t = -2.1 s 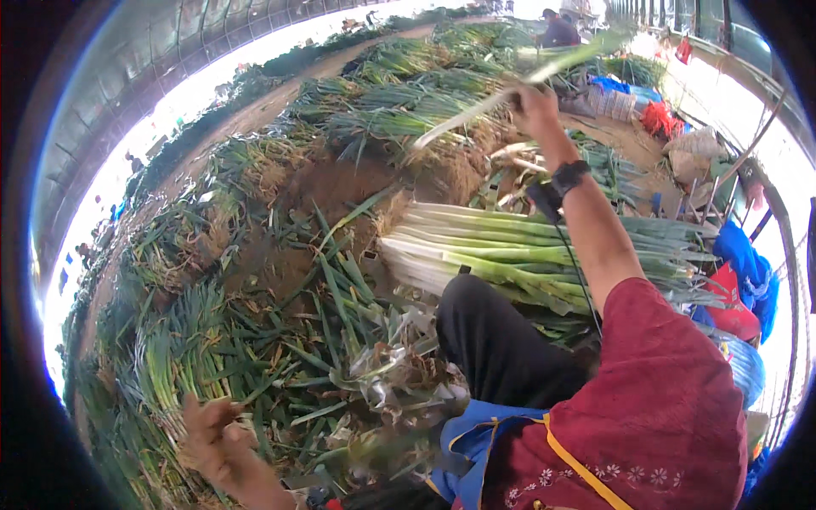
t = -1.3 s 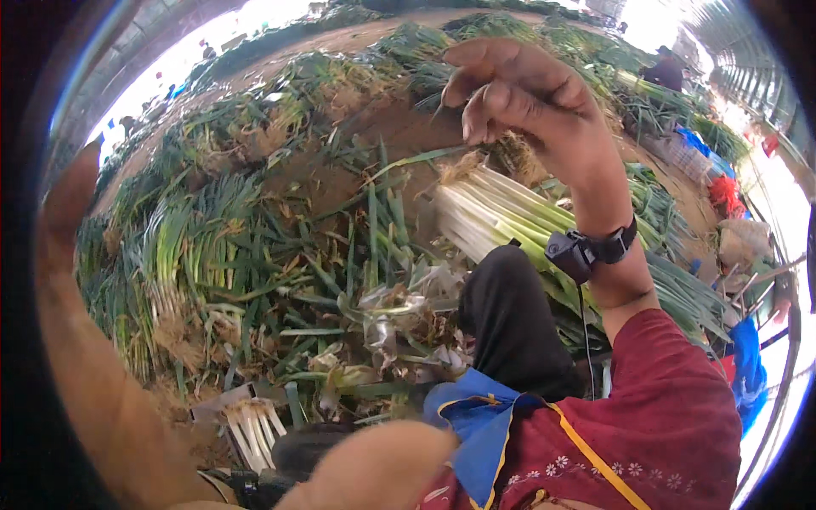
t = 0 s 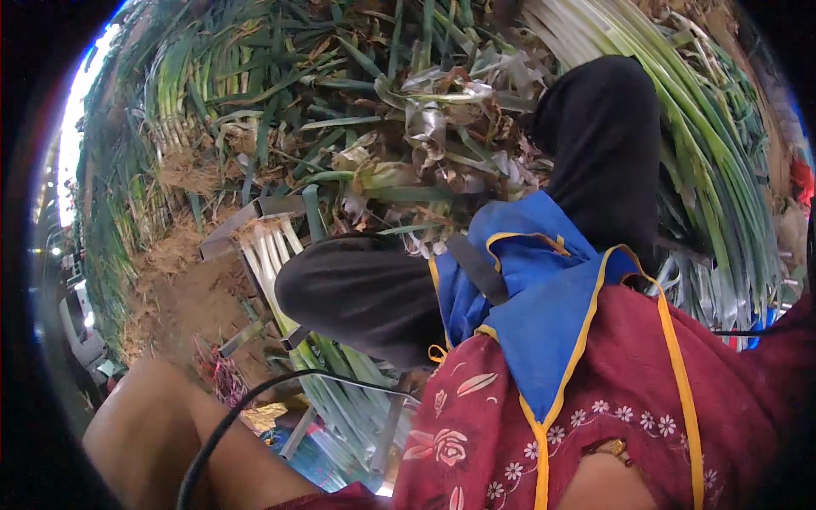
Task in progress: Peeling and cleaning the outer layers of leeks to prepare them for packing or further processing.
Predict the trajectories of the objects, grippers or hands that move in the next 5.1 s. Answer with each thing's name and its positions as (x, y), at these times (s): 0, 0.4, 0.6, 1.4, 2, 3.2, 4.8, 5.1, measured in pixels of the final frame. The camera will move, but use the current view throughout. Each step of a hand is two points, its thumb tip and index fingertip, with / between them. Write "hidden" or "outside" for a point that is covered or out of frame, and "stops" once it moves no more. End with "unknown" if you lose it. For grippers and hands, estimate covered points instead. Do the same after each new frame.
pile of leek peelings and leaves: (433, 127) (433, 127) (433, 127) (433, 127) (406, 122) (374, 53) (392, 66) (399, 60)
left hand: (189, 301)/(176, 260) (213, 303)/(193, 276) (216, 323)/(190, 299) (327, 132)/(306, 149) (351, 138)/(355, 149) (290, 89)/(285, 95) (368, 93)/(358, 95) (383, 86)/(379, 95)
right hand: (649, 161)/(659, 133) (638, 174)/(649, 147) (655, 157)/(666, 128) (480, 74)/(512, 64) (415, 112)/(425, 117) outside/(428, 1) (407, 53)/(412, 63) (426, 47)/(430, 61)

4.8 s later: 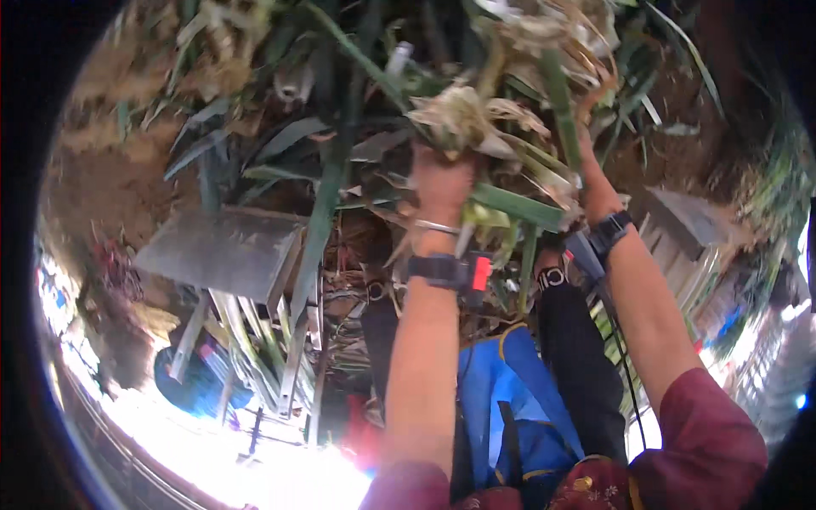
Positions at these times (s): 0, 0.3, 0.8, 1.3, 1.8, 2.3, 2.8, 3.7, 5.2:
pile of leek peelings and leaves: (516, 102) (529, 97) (556, 116) (595, 126) (492, 151) (485, 140) (526, 160) (520, 150) (504, 44)
left hand: (473, 147)/(455, 125) (498, 161)/(476, 143) (570, 208)/(526, 164) (648, 308)/(639, 245) (467, 321)/(441, 282) (399, 332)/(368, 271) (507, 398)/(466, 300) (533, 412)/(460, 362) (338, 140)/(317, 136)
right hand: (549, 117)/(535, 115) (569, 128)/(551, 128) (595, 162)/(571, 163) (596, 201)/(579, 199) (533, 207)/(527, 199) (533, 216)/(521, 213) (579, 253)/(561, 237) (606, 254)/(570, 224) (531, 205)/(563, 206)

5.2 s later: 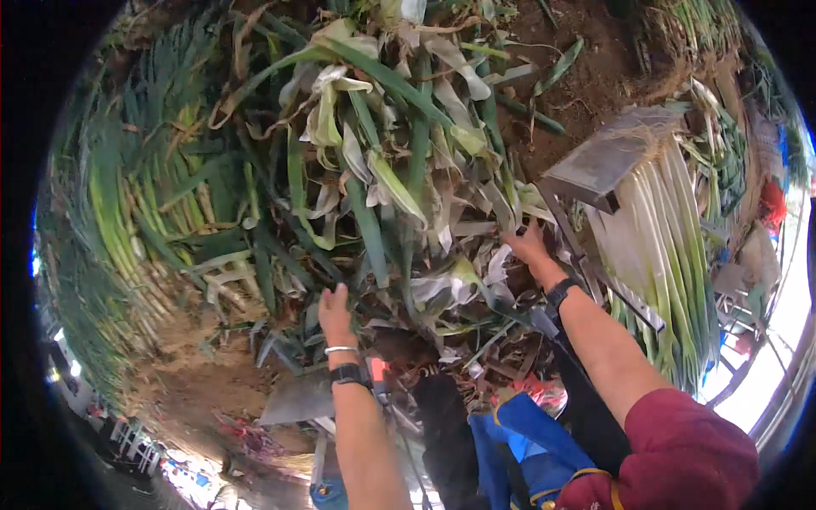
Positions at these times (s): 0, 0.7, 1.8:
pile of leek peelings and leaves: (389, 153) (371, 192) (370, 125)
left hand: (339, 284)/(332, 284) (337, 282)/(330, 256) (416, 423)/(405, 412)
right hand: (498, 234)/(531, 212) (345, 267)/(339, 242) (485, 292)/(485, 287)

